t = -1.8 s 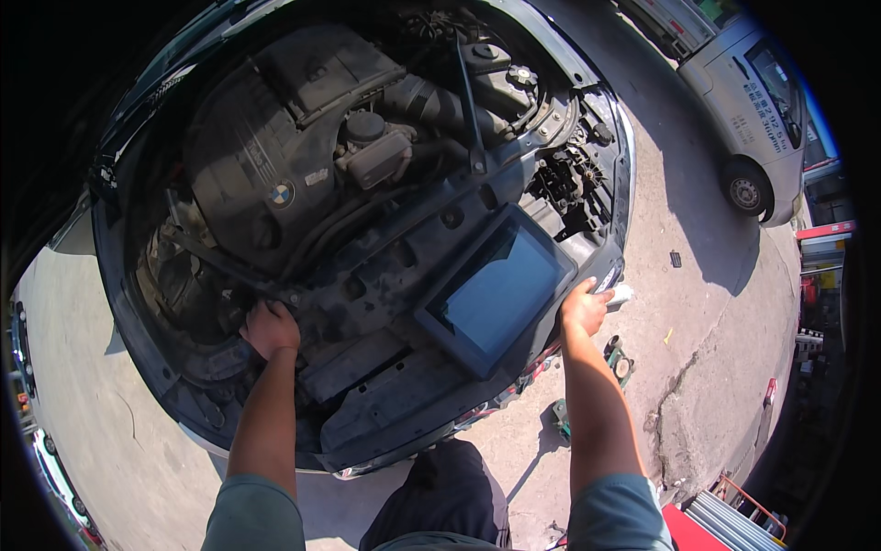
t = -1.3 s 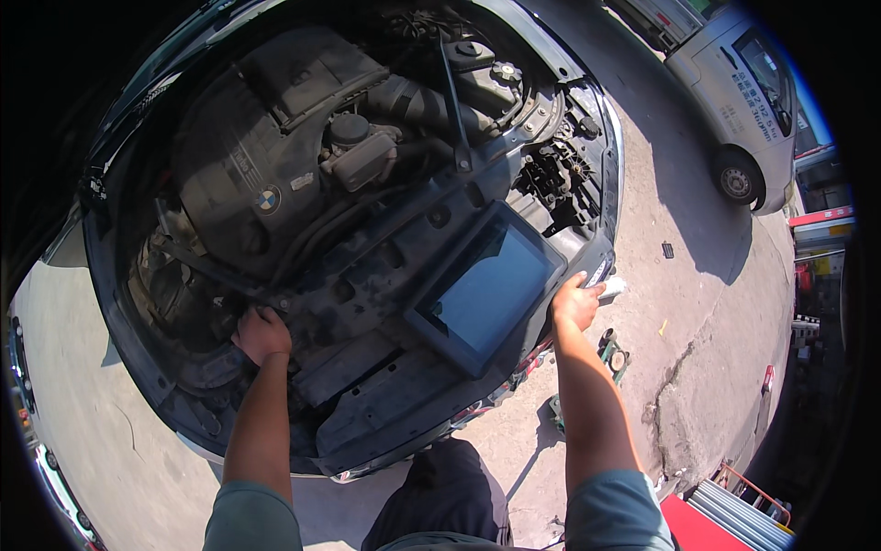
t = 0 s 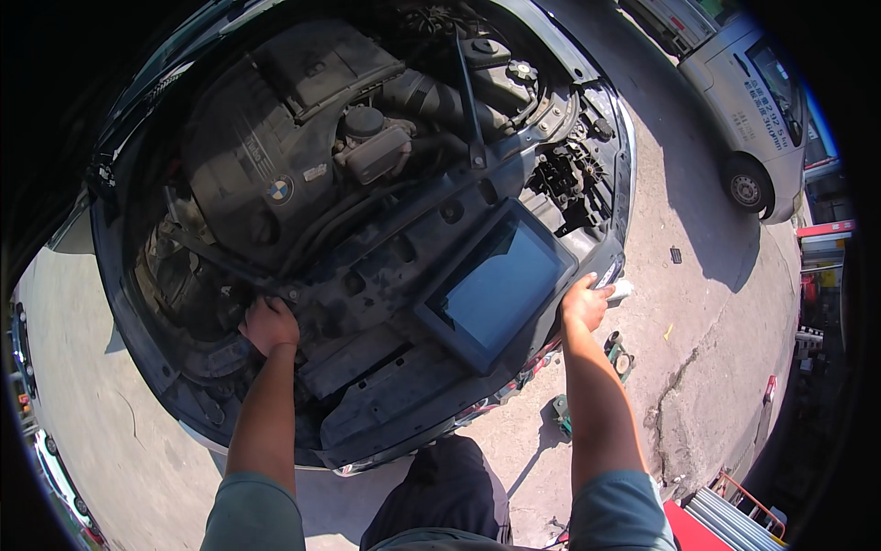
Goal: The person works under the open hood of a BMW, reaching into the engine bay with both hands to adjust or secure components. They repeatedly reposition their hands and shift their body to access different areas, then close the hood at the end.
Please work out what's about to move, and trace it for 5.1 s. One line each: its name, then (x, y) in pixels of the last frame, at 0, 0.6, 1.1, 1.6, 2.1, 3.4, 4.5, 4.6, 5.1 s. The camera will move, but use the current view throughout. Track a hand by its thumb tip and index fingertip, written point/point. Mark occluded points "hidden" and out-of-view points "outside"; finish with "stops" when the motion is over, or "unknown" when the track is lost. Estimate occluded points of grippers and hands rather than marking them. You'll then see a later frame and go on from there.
left hand: (272, 299)/(266, 295) (268, 297)/(265, 299) (268, 295)/(264, 295) (266, 299)/(262, 301) (328, 235)/(311, 223) (531, 154)/(539, 121) (549, 151)/(553, 122) (551, 156)/(553, 123) (559, 152)/(557, 118)
right hand: (594, 274)/(615, 288) (593, 275)/(613, 290) (592, 274)/(615, 288) (592, 279)/(615, 293) (578, 310)/(608, 291) (614, 140)/(632, 126) (618, 143)/(630, 131) stops

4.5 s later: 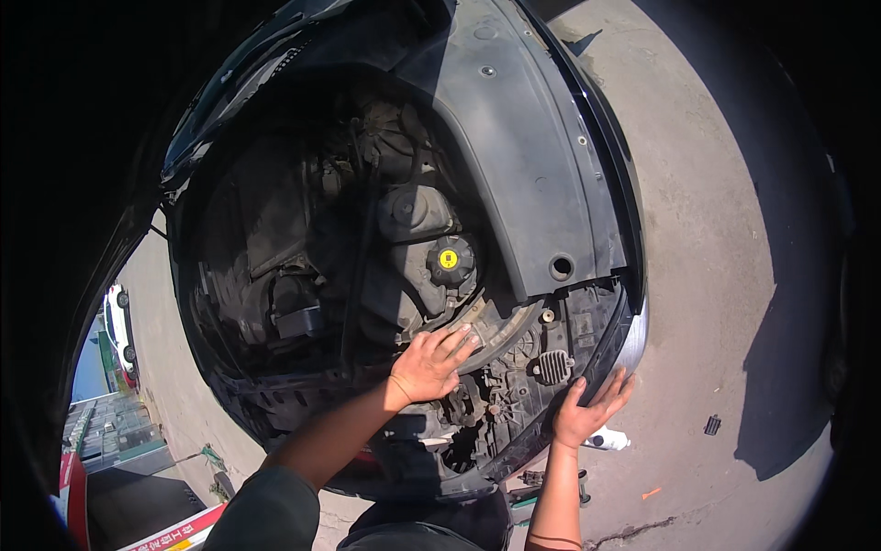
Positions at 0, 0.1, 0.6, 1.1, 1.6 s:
left hand: (453, 372)/(477, 339) (456, 376)/(476, 341) (471, 374)/(483, 337) (476, 360)/(490, 330) outside/(391, 546)
right hand: (585, 381)/(625, 368) (586, 378)/(623, 367) (603, 370)/(637, 361) (607, 363)/(645, 354) (478, 549)/(480, 542)

